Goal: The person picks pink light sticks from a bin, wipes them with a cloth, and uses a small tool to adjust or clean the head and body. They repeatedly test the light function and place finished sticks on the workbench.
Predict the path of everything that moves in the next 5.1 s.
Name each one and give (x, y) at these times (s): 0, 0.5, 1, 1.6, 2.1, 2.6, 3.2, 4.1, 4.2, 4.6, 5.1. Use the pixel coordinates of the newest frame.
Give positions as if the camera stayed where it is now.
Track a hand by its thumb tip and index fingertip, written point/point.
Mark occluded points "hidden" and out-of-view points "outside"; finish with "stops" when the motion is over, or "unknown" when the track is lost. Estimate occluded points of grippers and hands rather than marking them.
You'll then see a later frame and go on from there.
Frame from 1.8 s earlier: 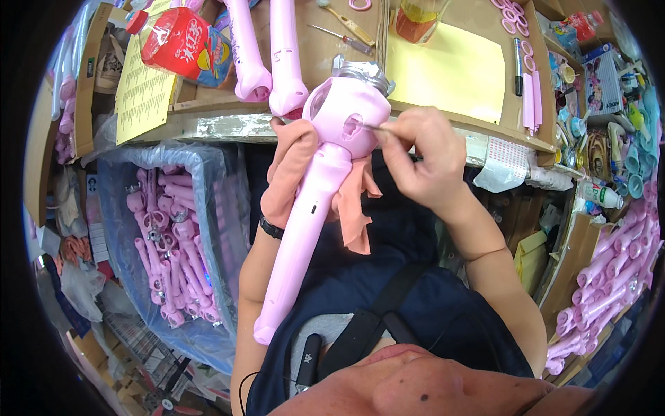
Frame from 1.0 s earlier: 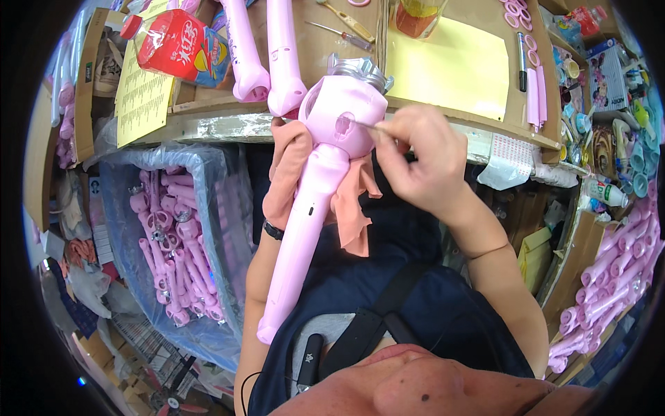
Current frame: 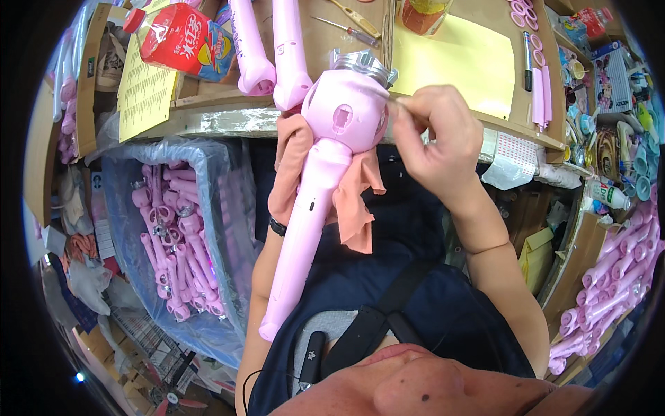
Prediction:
pink light stick with silver crown: (320, 183) (321, 182) (321, 183) (331, 179) (223, 179) (248, 192) (331, 171) stops
salmon wiping cloth: (294, 170) (295, 167) (294, 168) (303, 172) (206, 212) (231, 225) (293, 179) stops
small metal scraping blade: (382, 97) (368, 119) (398, 79) hidden hidden hidden (428, 126) (371, 142) (381, 140) (371, 134) (371, 140)
left hand: (301, 150)/(320, 125) (299, 140)/(329, 125) (296, 133)/(316, 119) (313, 157)/(318, 103) (175, 206)/(200, 145) (223, 210)/(235, 172) (309, 150)/(313, 136) (297, 154)/(308, 140) (295, 156)/(312, 142) (309, 150)/(322, 138) (305, 145)/(320, 143)
right hand: (381, 121)/(395, 119) (378, 124)/(392, 123) (406, 97)/(419, 99) (407, 149)/(422, 117) (303, 201)/(296, 195) (284, 224)/(270, 216) (435, 145)/(444, 128) (377, 154)/(386, 151) (380, 148)/(389, 146) (376, 150)/(386, 151) (379, 145)/(388, 144)

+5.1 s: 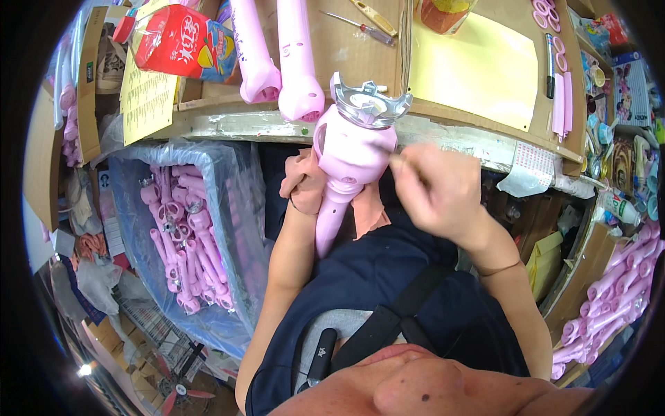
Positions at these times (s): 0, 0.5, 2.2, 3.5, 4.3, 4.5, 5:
left hand: (316, 150)/(331, 145) (310, 150)/(330, 154) (326, 162)/(332, 139) (325, 156)/(326, 132) stops

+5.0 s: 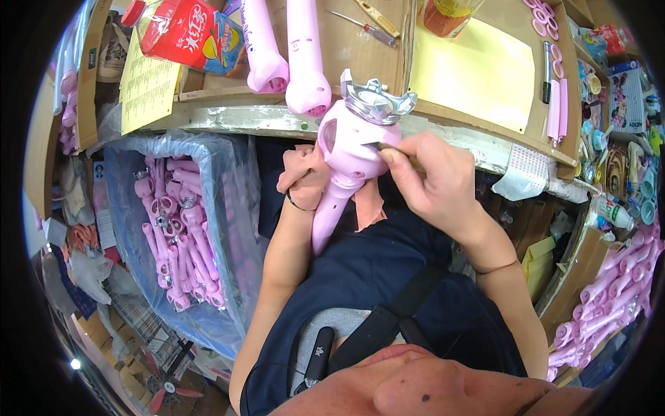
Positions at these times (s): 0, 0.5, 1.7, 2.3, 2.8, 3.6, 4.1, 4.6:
pink light stick with silver crown: (348, 174) (348, 173) (247, 149) (284, 134) (291, 139) (269, 133) (283, 134) (238, 153)
salmon wiping cloth: (306, 177) (307, 176) (217, 228) (249, 230) (203, 200) (213, 216) (244, 191) (197, 234)
small metal scraping blade: (378, 146) (398, 130) hidden hidden hidden (241, 75) stops
left hand: (322, 150)/(325, 134) (326, 150)/(329, 137) (224, 175)/(231, 154) (237, 203)/(247, 168) (217, 164)/(184, 158) (221, 171)/(219, 161) (268, 146)/(248, 138) (165, 207)/(215, 173)
right hand: (391, 149)/(399, 143) (394, 144)/(404, 140) (341, 190)/(340, 172) (328, 238)/(327, 213) (350, 253)/(333, 232) (312, 224)/(311, 186) (208, 142)/(189, 76) (313, 239)/(303, 175)

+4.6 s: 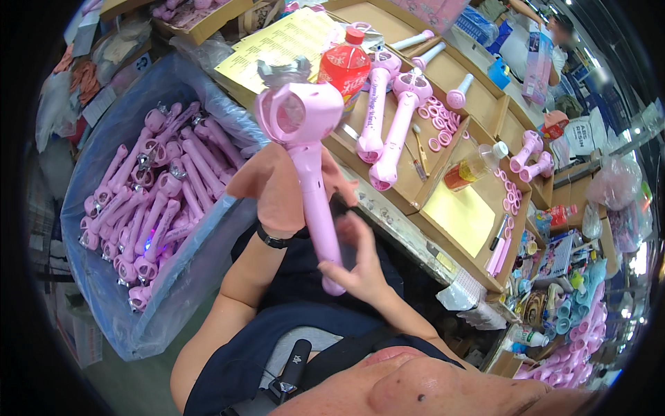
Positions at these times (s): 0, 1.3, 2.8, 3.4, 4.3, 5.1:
pink light stick with silver crown: (310, 172) (417, 157) stops
pink light stick with silver crown: hidden hidden (190, 204) (223, 192) (299, 175) (343, 164)
salmon wiping cloth: (281, 187) (107, 287) (167, 205) (206, 203) (279, 239) (284, 277)
left hand: (294, 150)/(335, 167) (95, 255)/(90, 240) (175, 180)/(157, 178) (241, 185)/(241, 177) (307, 235)/(307, 230) (286, 271)/(292, 287)
right hand: (324, 261)/(351, 214) (229, 213)/(231, 208) (273, 267)/(252, 242) (289, 268)/(299, 239) (309, 170)/(288, 158) (400, 122)/(355, 102)

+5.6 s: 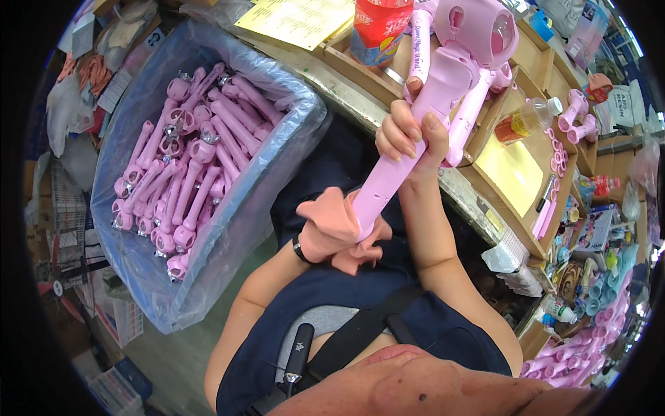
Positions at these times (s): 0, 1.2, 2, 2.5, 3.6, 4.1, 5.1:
pink light stick with silver crown: (428, 116) (329, 172) (330, 182) (323, 197) (327, 172) (331, 181) (332, 169)
salmon wiping cloth: (339, 229) (256, 165) (253, 171) (322, 145) (279, 190) (282, 170) (271, 174)
left hand: (381, 246)/(370, 229) (291, 133)/(272, 131) (306, 141)/(290, 112) (258, 124)/(305, 103) (328, 140)/(303, 129) (275, 131)/(307, 106) (280, 134)/(301, 111)
right hand: (432, 112)/(411, 77) (336, 205)/(340, 164) (344, 218)/(346, 175) (358, 236)/(321, 219) (334, 205)/(346, 203) (363, 191)/(343, 220) (361, 162)/(334, 199)

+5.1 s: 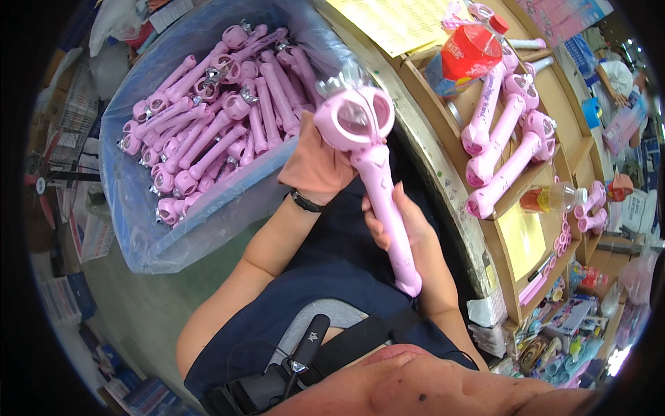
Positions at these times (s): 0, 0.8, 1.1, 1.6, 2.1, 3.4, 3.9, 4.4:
pink light stick with silver crown: (375, 179) (342, 134) (346, 132) (395, 121) (499, 261) (503, 253) (493, 252) (487, 252)
salmon wiping cloth: (315, 161) (311, 163) (313, 166) (355, 208) (428, 251) (442, 264) (426, 262) (414, 259)
left hand: (341, 126)/(367, 112) (346, 128)/(369, 131) (362, 142)/(379, 135) (403, 222)/(412, 197) (445, 290)/(449, 282) (456, 276)/(458, 278) (432, 278)/(441, 277) (426, 277)/(428, 275)
right hand: (401, 181)/(363, 206) (375, 245)/(355, 209) (363, 241)/(357, 205) (357, 242)/(363, 201) (405, 267)/(418, 248) (495, 309)/(496, 299) (466, 311)/(452, 308) (465, 304)/(451, 316)

